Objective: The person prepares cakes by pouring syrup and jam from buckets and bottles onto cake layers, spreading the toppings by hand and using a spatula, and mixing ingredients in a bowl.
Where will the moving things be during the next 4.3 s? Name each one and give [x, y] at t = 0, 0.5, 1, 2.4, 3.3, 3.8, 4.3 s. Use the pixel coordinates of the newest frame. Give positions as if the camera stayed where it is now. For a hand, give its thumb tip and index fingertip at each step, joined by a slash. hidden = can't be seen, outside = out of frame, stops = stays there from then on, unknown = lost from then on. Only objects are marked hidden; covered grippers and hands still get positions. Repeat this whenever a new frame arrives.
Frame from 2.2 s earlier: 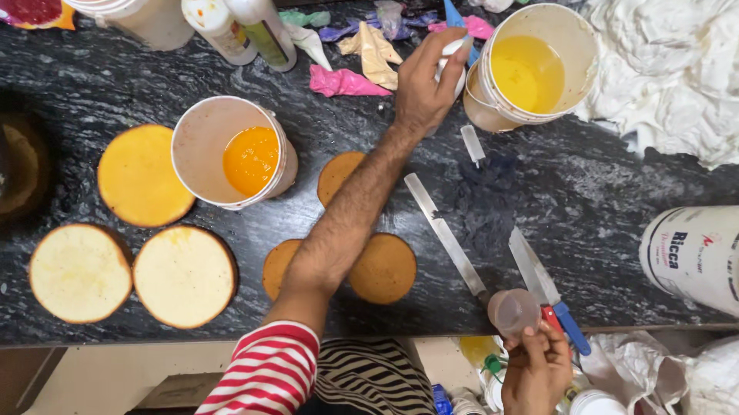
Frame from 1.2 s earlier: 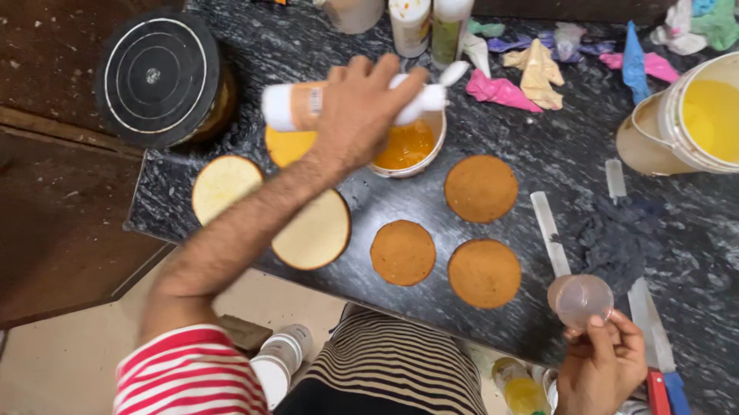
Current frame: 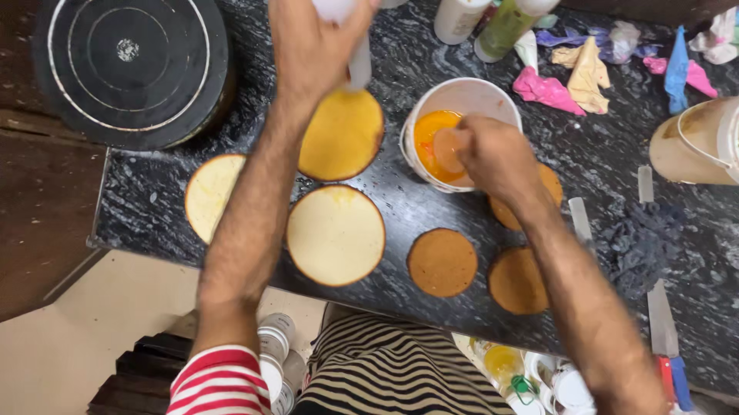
white squeeze bottle with orange label: [344, 29] [324, 11] outside hidden hidden hidden hidden
small clear plastic cup: [451, 150] [458, 155] [459, 156] [509, 144] [496, 163] [539, 136] [498, 205]
white plastic bucket of orange syrup: [460, 129] [460, 129] [460, 129] [503, 154] [510, 161] [505, 146] [507, 179]
large round sponge cake layer: [336, 235] [336, 235] [336, 235] [336, 235] [336, 235] [336, 235] [391, 236]
right hand: [465, 151]/[464, 126] [465, 165]/[453, 151] [475, 162]/[462, 139] [521, 140]/[517, 121] [500, 160]/[491, 149] [561, 142]/[553, 114] [527, 207]/[515, 184]

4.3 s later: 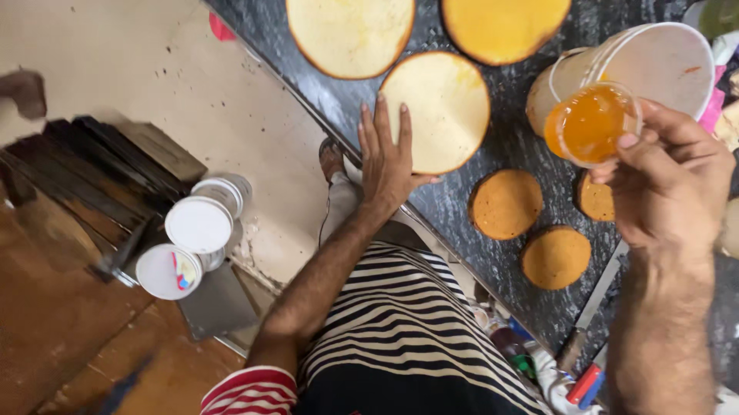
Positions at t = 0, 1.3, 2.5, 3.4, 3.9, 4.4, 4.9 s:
small clear plastic cup: [593, 124] [641, 143] [553, 121] [590, 108] [533, 58] [548, 90] hidden
large round sponge cake layer: [434, 112] [473, 110] [446, 103] [445, 96] [453, 104] [429, 91] [496, 102]
left hand: [437, 182]/[405, 104] [499, 224]/[475, 126] [465, 166]/[394, 104] [491, 211]/[452, 131] [476, 158]/[399, 101] [488, 217]/[464, 129] [534, 169]/[454, 112]
right hand: [627, 139]/[632, 108] [677, 167]/[704, 134] [587, 135]/[598, 100] [622, 130]/[645, 104] [576, 71]/[575, 43] [579, 95]/[577, 75] [587, 144]/[589, 124]

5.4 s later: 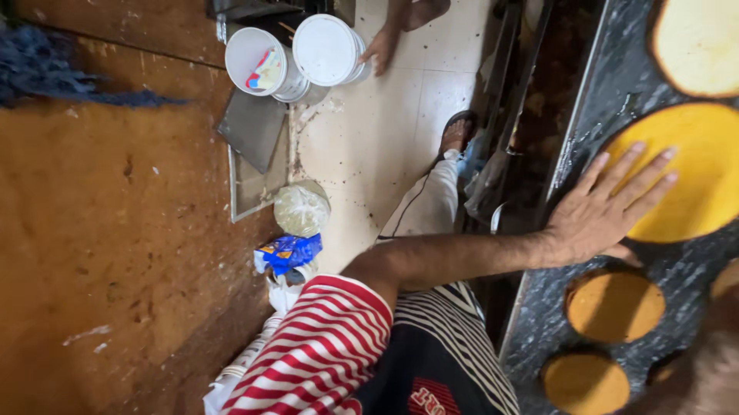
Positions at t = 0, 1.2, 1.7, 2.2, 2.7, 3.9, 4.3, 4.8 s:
large round sponge cake layer: [676, 173] [661, 267] stops
large round sponge cake layer: [699, 44] [699, 44] [699, 44] [699, 44] [629, 32] [666, 108] [701, 138] [660, 109]
left hand: [627, 270]/[657, 172] [695, 168]/[678, 91] [680, 193]/outside [726, 198]/outside [555, 81]/outside [609, 216]/[658, 103] [623, 185]/[595, 82] [610, 196]/[655, 78]
right hand: [698, 192]/[707, 182] outside [711, 155]/[721, 146] outside outside outside outside outside

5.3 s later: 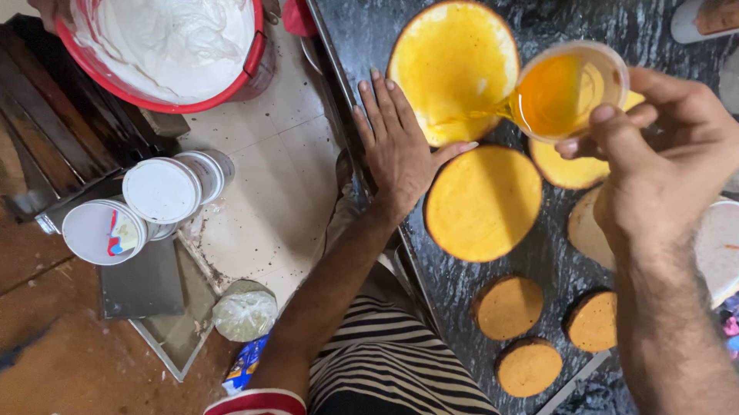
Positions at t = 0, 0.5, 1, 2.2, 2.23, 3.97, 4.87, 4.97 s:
small clear plastic cup: [568, 92] outside [634, 70] [611, 124] [595, 124] hidden [575, 247] [572, 231]
white plastic bucket of orange syrup: [658, 240] [658, 240] [658, 240] [658, 240] [658, 240] [658, 240] outside outside
large round sponge cake layer: [454, 73] [422, 64] [460, 66] [468, 88] [467, 84] [381, 12] [313, 2] [313, 2]
left hand: [469, 145]/[386, 83] [435, 84]/outside [504, 174]/[443, 97] [502, 181]/[420, 119] [498, 174]/[412, 115] [468, 131]/[412, 48] [585, 208]/[617, 137] [585, 214]/[621, 147]
right hand: [610, 105]/[620, 82] outside [681, 88]/[695, 67] [658, 136]/[672, 124] [644, 134]/[658, 122] [703, 306]/[690, 313] [587, 265]/[601, 253] [587, 251]/[600, 235]

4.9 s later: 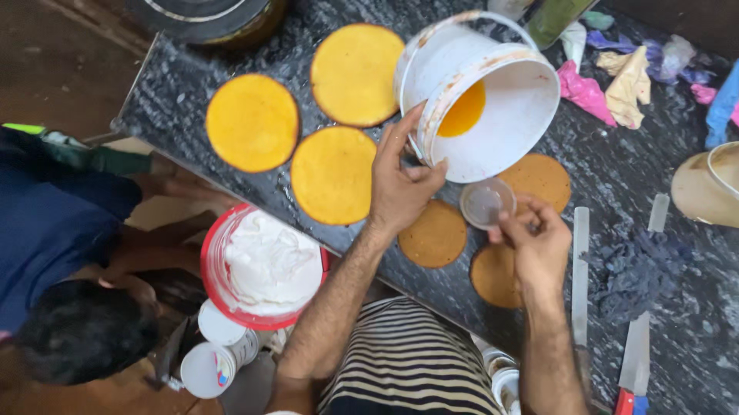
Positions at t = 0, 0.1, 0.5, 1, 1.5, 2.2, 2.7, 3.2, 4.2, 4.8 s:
small clear plastic cup: [487, 203] [474, 190] [413, 174] [367, 131] [313, 57] outside outside outside outside [290, 18]
white plastic bucket of orange syrup: [478, 98] [456, 95] [349, 131] [209, 82] outside outside outside outside outside outside
left hand: [440, 166]/[415, 107] [431, 171]/[409, 113] [368, 183]/[333, 137] [305, 151]/[260, 108] [212, 48]/outside [99, 44]/[53, 29] [100, 44]/[57, 29] [106, 43]/[63, 28] [136, 47]/[82, 30] [116, 50]/[46, 29]
right hand: [503, 213]/[513, 198] [491, 200]/[501, 183] [434, 176]/[437, 159] [384, 130]/[386, 113] [331, 57]/[333, 39] outside outside outside outside [305, 7]/outside

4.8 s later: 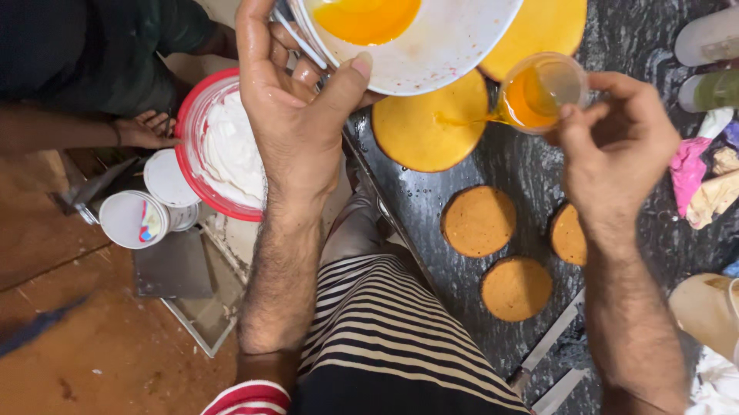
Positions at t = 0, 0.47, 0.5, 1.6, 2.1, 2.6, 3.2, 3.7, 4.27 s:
small clear plastic cup: [543, 93] [549, 20] [550, 22] [510, 12] [423, 56] [410, 39] hidden hidden hidden
white plastic bucket of orange syrup: [398, 32] [343, 27] [340, 26] outside outside outside outside outside outside
left hand: [362, 63]/outside [316, 56]/outside [312, 56]/outside [311, 43]/outside [338, 64]/outside [330, 58]/outside [347, 37]/outside [376, 40]/outside [371, 54]/outside
right hand: [573, 99]/[591, 78] [588, 42]/[591, 18] [591, 46]/[593, 20] [537, 20]/[545, 5] [455, 58]/[458, 41] [440, 32]/[441, 17] outside outside [486, 7]/outside

